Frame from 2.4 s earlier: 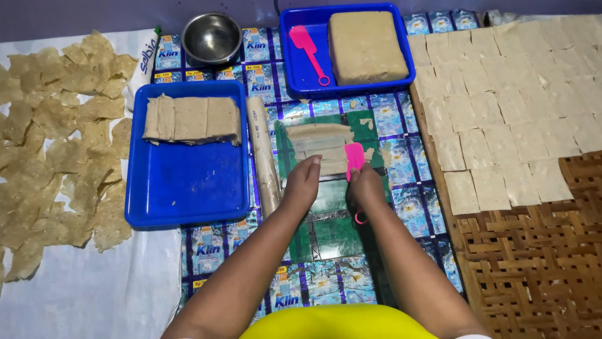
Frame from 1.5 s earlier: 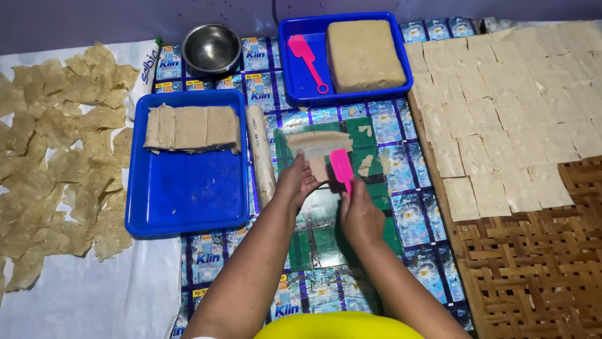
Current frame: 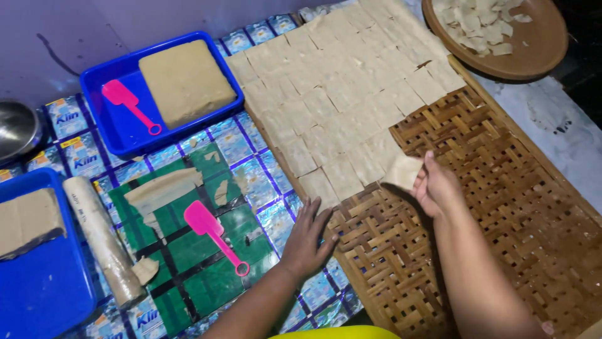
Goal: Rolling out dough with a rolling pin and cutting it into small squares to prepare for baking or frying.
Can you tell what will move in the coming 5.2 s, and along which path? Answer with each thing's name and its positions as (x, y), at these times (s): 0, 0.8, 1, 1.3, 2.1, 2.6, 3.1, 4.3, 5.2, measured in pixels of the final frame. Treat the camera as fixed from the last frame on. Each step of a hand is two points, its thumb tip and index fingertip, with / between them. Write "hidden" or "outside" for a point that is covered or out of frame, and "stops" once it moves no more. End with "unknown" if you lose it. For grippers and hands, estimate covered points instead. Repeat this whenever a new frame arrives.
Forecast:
pink plastic spatula: (215, 236) (215, 236) (215, 236) (215, 236) (215, 236) (216, 233) (170, 249) (208, 199) (215, 190)
thin dough square: (403, 172) (410, 138) (411, 138) (410, 138) (384, 158) stops
left hand: (337, 237)/(332, 209) (336, 238)/(329, 209) (336, 239)/(330, 210) (337, 239)/(330, 210) (322, 229)/(320, 207) (168, 278)/(157, 261) (138, 292)/(119, 278) (134, 292)/(116, 276) (133, 291)/(114, 276)
right hand: (436, 155)/(419, 161) (446, 139)/(430, 139) (446, 139)/(431, 139) (443, 134)/(425, 137) (390, 173)/(384, 174) (227, 261)/(235, 240) (199, 257)/(176, 246) (215, 213)/(219, 210) (216, 200)/(218, 198)

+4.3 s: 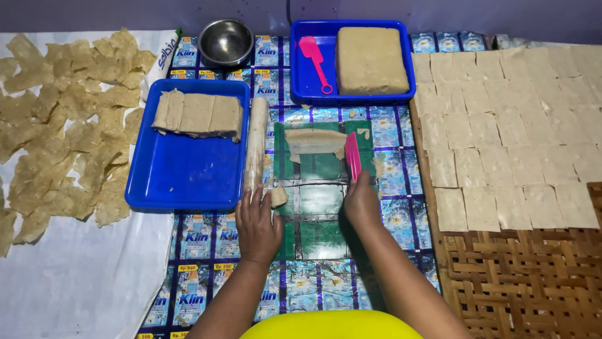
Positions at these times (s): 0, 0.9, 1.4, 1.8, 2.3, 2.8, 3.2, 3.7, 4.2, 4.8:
pink plastic spatula: (356, 169) (359, 165) (345, 159) (334, 163) (315, 166) (313, 155) (306, 152) (298, 161) (305, 151) (297, 146)
right hand: (356, 183)/(357, 183) (355, 173)/(356, 173) (343, 174)/(344, 169) (333, 178)/(337, 174) (325, 188)/(319, 172) (311, 159)/(317, 161) (304, 154)/(309, 156) (298, 175)/(303, 167) (305, 166)/(309, 155) (300, 158)/(301, 154)

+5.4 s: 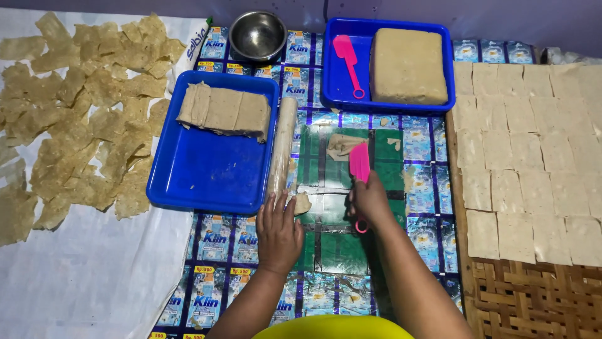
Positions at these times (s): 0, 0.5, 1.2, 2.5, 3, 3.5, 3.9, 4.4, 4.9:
pink plastic spatula: (360, 185) (385, 180) (431, 230) (426, 221) stops
plastic-wrapped rolling pin: (281, 154) (288, 153) (292, 155) (345, 149) (347, 151) (351, 155) (347, 168) (349, 186) (347, 152)
small dough lump: (302, 203) (307, 197) (338, 140) hidden hidden hidden hidden hidden hidden
left hand: (296, 219)/(295, 198) (304, 207)/(302, 197) (329, 165)/(339, 137) (323, 136)/(313, 140) (320, 140)/(314, 142) (320, 142)/(318, 116) (321, 165)/(317, 146) (322, 194)/(317, 171) (316, 130)/(311, 109)
right hand: (358, 180)/(356, 179) (382, 187)/(383, 186) (436, 242)/(437, 221) (363, 146)/(377, 145) (370, 143)/(378, 145) (375, 132)/(378, 107) (369, 157)/(376, 134) (368, 192)/(385, 164) (367, 126)/(378, 99)

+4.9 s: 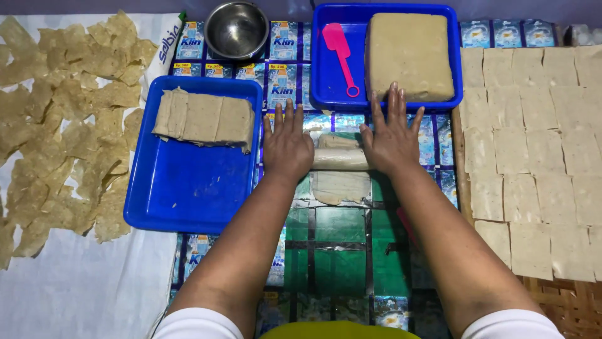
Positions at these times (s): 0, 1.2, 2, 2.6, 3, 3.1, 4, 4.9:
pink plastic spatula: (408, 231) (408, 231) (408, 231) (408, 231) (408, 231) (408, 231) (424, 244) (440, 197)
plastic-wrapped rolling pin: (340, 159) (335, 192) (338, 174) (337, 167) (334, 192) (335, 198) (270, 174) (272, 175)
left hand: (305, 133)/(300, 107) (298, 180)/(295, 155) (303, 145)/(293, 123) (301, 140)/(293, 113) (303, 190)/(296, 164) (306, 205)/(297, 178) (281, 220)/(285, 205) (283, 224)/(285, 204)
right hand: (362, 127)/(376, 94) (365, 173)/(373, 150) (365, 139)/(376, 115) (362, 133)/(376, 104) (362, 182)/(373, 153) (364, 201)/(378, 171) (412, 243)/(436, 209) (407, 185)/(406, 183)

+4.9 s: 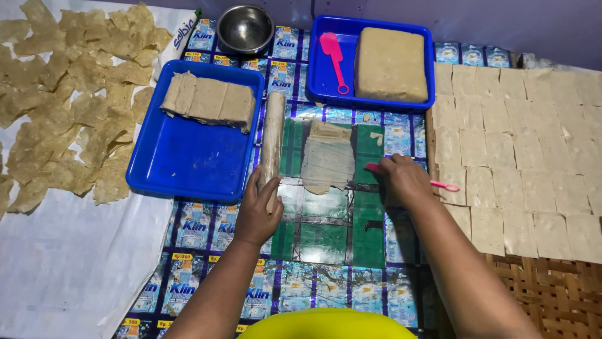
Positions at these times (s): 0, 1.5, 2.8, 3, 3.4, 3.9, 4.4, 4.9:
pink plastic spatula: (412, 178) (358, 155) (389, 184) (376, 182) (351, 181) (327, 176) (345, 227) (343, 205)
right hand: (385, 173)/(384, 172) (340, 155)/(340, 156) (370, 183)/(370, 181) (359, 181)/(355, 179) (335, 189)/(341, 182) (331, 177)/(332, 170) (352, 201)/(359, 204) (353, 182)/(361, 184)

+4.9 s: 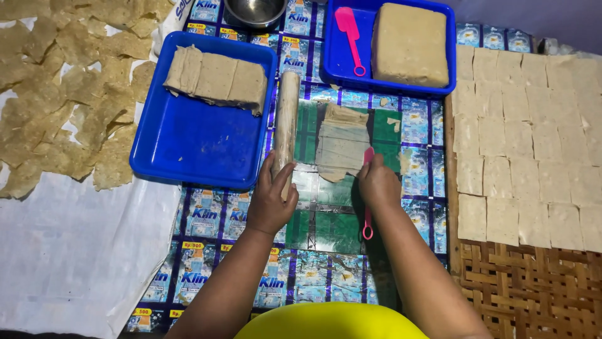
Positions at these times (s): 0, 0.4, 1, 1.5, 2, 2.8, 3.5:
pink plastic spatula: (368, 192) (359, 179) (321, 204) (323, 186) (330, 216) (405, 153) (373, 211)
right hand: (367, 166)/(374, 168) (360, 154)/(366, 156) (323, 178)/(330, 179) (324, 160)/(332, 160) (325, 195)/(336, 187) (381, 142)/(382, 143) (373, 196)/(369, 203)

